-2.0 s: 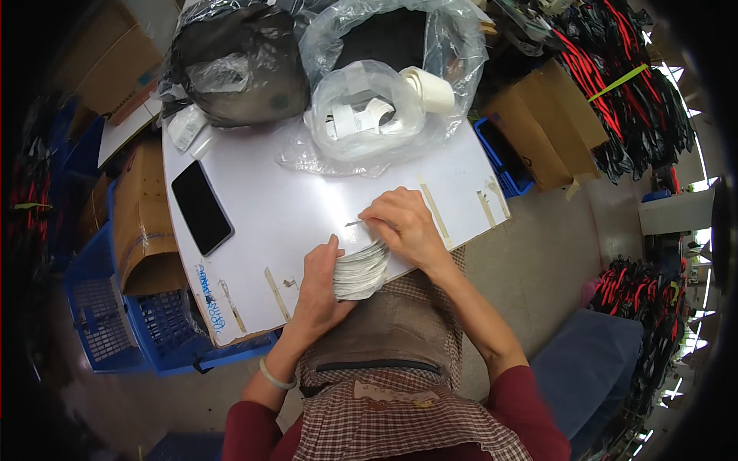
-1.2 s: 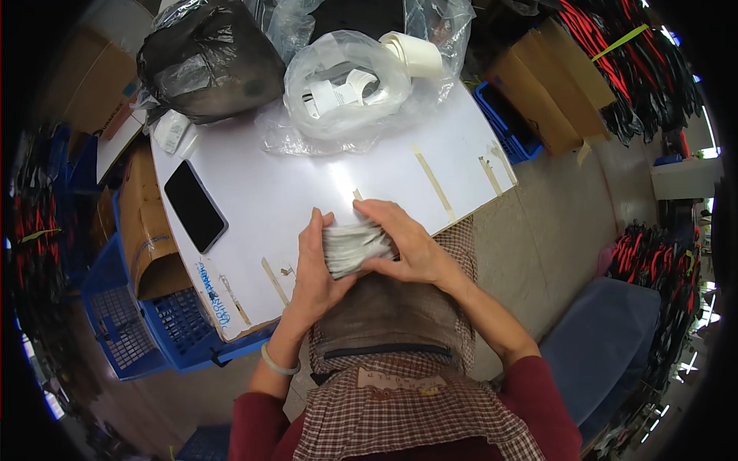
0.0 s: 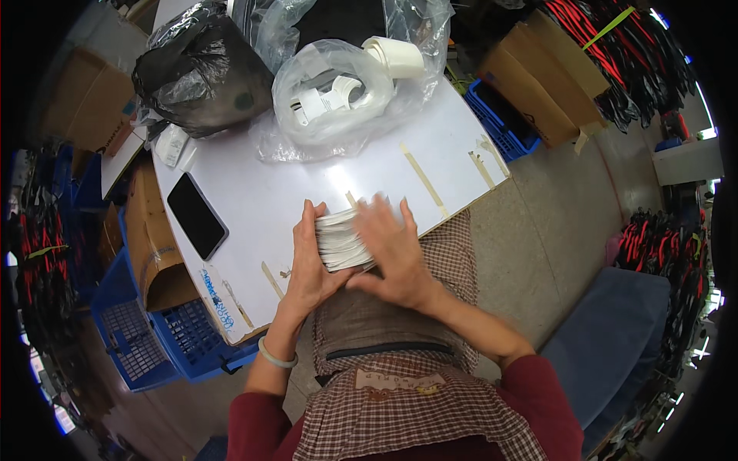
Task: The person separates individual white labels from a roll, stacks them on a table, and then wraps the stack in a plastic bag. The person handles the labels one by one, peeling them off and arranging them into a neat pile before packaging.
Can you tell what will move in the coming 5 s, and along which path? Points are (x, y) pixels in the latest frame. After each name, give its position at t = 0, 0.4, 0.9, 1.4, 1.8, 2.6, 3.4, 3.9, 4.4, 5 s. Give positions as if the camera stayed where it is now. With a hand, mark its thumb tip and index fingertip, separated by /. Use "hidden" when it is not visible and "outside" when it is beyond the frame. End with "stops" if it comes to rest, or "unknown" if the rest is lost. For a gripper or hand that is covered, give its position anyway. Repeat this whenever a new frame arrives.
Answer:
right hand: (352, 275)/(364, 211) (388, 230)/(394, 192) (364, 215)/(367, 183) (388, 225)/(391, 186) (402, 232)/(400, 194) (388, 211)/(384, 199) (377, 178)/(376, 170) (355, 203)/(350, 201) (372, 214)/(378, 171) (353, 253)/(342, 189)

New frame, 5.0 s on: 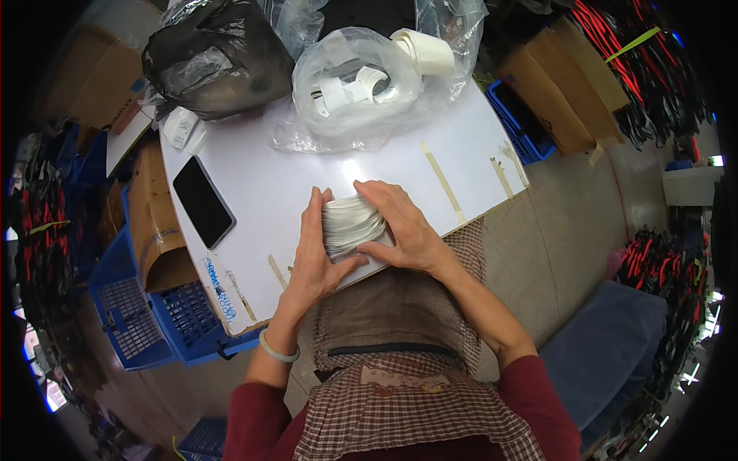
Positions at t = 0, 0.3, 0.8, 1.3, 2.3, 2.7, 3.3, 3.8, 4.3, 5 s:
stack of white labels: (352, 226) (346, 225) (358, 218) (359, 209) (377, 201) (372, 204) (369, 202) (374, 199) (376, 191) (375, 187)
left hand: (363, 258)/(316, 187) (345, 238)/(300, 188) (281, 217)/(293, 173) (361, 247)/(331, 163) (383, 231)/(339, 169) (380, 235)/(330, 170) (381, 233)/(327, 169) (375, 225)/(332, 168) (376, 222)/(334, 170) (385, 220)/(333, 167)
right hand: (363, 252)/(358, 185) (360, 251)/(347, 192) (352, 250)/(346, 180) (363, 242)/(348, 169) (406, 177)/(401, 162) (396, 180)/(398, 174) (389, 200)/(387, 166) (390, 237)/(414, 176) (395, 218)/(421, 178) (391, 210)/(424, 148)

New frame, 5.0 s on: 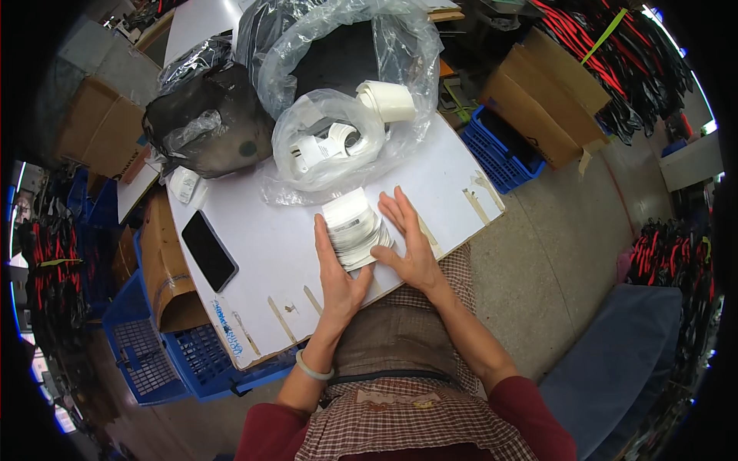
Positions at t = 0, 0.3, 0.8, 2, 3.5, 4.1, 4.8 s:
left hand: (370, 261)/(318, 217) (368, 260)/(314, 218) (358, 257)/(314, 222) (357, 255)/(303, 221) (364, 259)/(321, 202) stops
right hand: (370, 252)/(398, 191) (372, 264)/(400, 210) (364, 267)/(393, 212) (364, 266)/(368, 215) (357, 210)/(361, 210) (346, 283)/(340, 227) (395, 224)/(394, 186)

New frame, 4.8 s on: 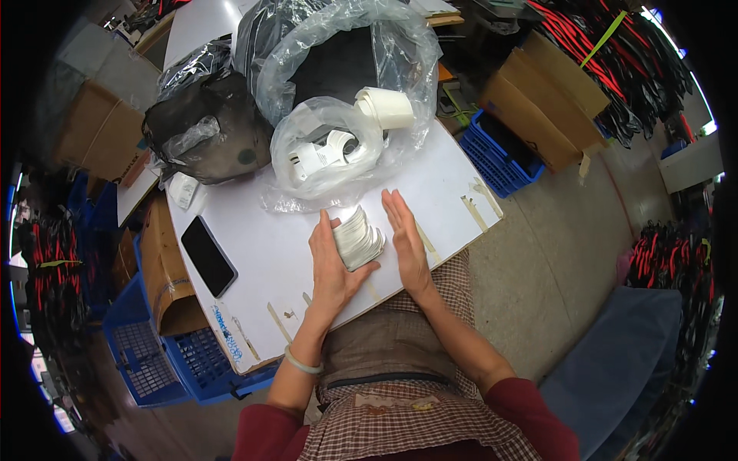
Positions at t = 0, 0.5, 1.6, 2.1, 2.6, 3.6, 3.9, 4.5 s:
small clear plastic bag: (190, 137) (190, 137) (190, 137) (190, 137) (190, 137) (153, 195) (257, 254) (289, 265)
left hand: (377, 266)/(324, 210) (368, 272)/(325, 206) (363, 274)/(323, 206) (355, 270)/(325, 211) (356, 242)/(321, 209) (142, 215)/(156, 224) (252, 275)/(252, 285) (253, 278)/(252, 280)
right hand: (395, 231)/(395, 192) (369, 264)/(365, 201) (388, 256)/(387, 240) (357, 274)/(341, 216) (351, 263)/(335, 211) stops

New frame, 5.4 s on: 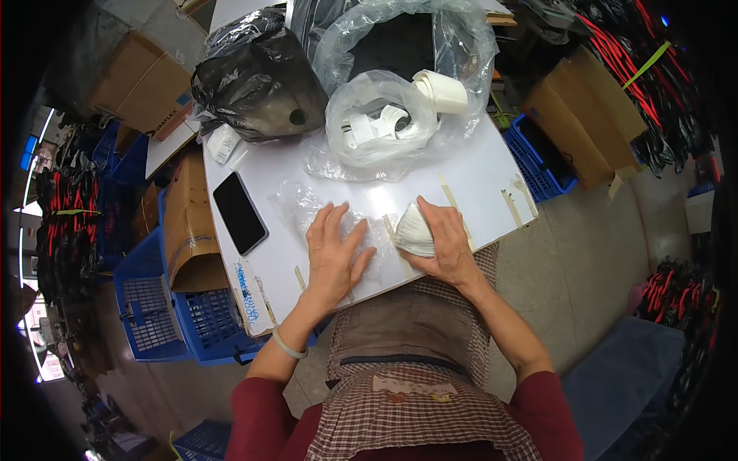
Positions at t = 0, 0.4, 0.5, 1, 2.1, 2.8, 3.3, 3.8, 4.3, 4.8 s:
stack of white labels: (417, 230) (418, 229) (420, 229) (418, 228) (412, 247) (359, 233) (341, 244) (353, 245) stops
small clear plastic bag: (326, 225) (325, 228) (325, 227) (312, 214) (286, 177) (291, 230) (285, 258) (296, 262) (297, 259) (290, 248)
left hand: (368, 249)/(360, 224) (365, 261)/(356, 256) (356, 256)/(350, 254) (342, 249)/(349, 230) (304, 218)/(333, 178) (350, 262)/(364, 223) (340, 283)/(328, 206) (351, 278)/(335, 204) (354, 277)/(348, 205) (363, 276)/(364, 209)
right hand: (408, 251)/(421, 199) (409, 249)/(425, 195) (408, 249)/(425, 195) (405, 246)/(425, 193) (394, 278)/(420, 194) (350, 253)/(357, 192) (355, 274)/(340, 203) (351, 276)/(390, 209) (374, 268)/(372, 195) (368, 263)/(365, 243)

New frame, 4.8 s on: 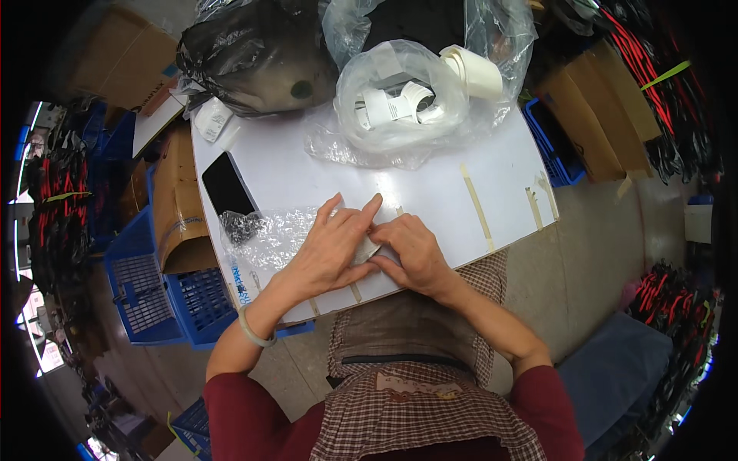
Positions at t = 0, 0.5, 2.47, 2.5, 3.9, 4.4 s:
stack of white labels: (364, 243) (338, 234) (306, 226) (304, 223) hidden (294, 324)
small clear plastic bag: (291, 237) (293, 223) (291, 193) (291, 190) (272, 207) (289, 285)
left hand: (371, 271)/(378, 199) (351, 245)/(345, 236) (267, 216)/(244, 204) (259, 209)/(239, 199) (231, 96)/(230, 27) (337, 254)/(343, 245)
right hand: (378, 257)/(376, 237) (364, 260)/(363, 242) (268, 153)/(270, 144) (265, 149)/(268, 138) (243, 99)/(220, 110) (234, 175)/(231, 127)

